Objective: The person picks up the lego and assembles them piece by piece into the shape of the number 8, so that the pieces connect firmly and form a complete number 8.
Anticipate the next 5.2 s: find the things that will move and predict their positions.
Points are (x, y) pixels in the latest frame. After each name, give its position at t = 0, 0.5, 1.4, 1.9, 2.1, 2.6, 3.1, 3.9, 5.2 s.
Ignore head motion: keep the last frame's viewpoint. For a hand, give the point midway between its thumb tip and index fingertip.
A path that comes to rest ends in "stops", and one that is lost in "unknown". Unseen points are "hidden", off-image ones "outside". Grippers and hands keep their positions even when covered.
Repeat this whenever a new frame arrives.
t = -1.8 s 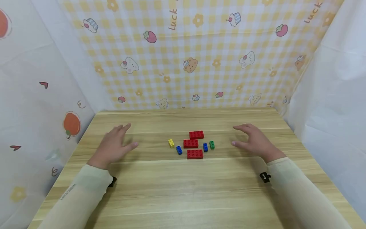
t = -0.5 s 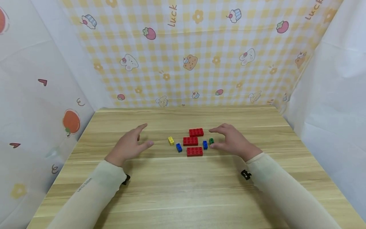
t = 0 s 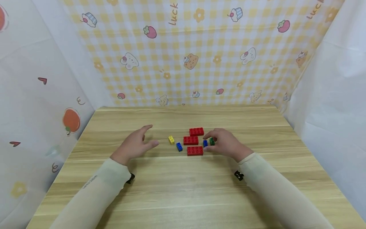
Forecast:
small yellow lego brick: (171, 139) (171, 139) (171, 139) (171, 139) (171, 139) (172, 139) (172, 139) (175, 138) (189, 147)
left hand: (152, 134) (158, 135) (164, 137) (168, 138) (169, 138) (169, 140) (169, 140) (174, 139) (188, 149)

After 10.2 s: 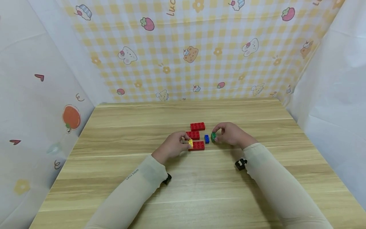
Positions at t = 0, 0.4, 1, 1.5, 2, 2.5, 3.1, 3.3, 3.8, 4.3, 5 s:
small green lego brick: (213, 137) (211, 137) (205, 140) stops
right hand: (213, 137) (210, 138) (204, 141) (202, 143) stops

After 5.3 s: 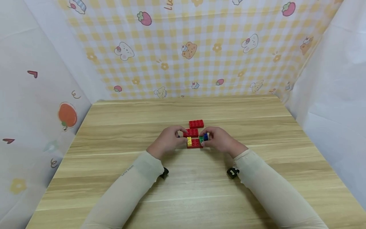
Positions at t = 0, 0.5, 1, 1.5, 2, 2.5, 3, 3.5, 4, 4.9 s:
left hand: (186, 137) (183, 132) (184, 132) (184, 132) (185, 133) (184, 130) (184, 129) (186, 131) (187, 136) (189, 139)

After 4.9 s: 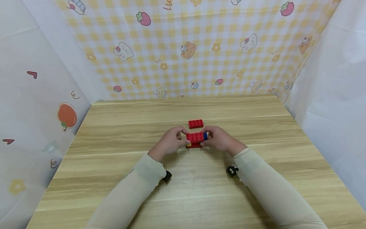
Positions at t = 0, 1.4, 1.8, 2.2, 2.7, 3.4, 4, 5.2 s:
left hand: (188, 139) (187, 140) (188, 140) (188, 140) (188, 140) (188, 140) (189, 140) (178, 138)

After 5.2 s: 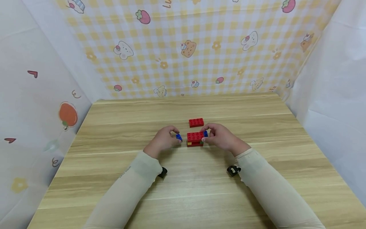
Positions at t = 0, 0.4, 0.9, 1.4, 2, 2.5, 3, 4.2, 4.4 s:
small blue lego brick: (179, 137) (179, 137) (179, 137) (180, 134) (185, 132) (188, 133) stops
left hand: (178, 137) (178, 139) (178, 138) (179, 134) (184, 133) (187, 134) stops

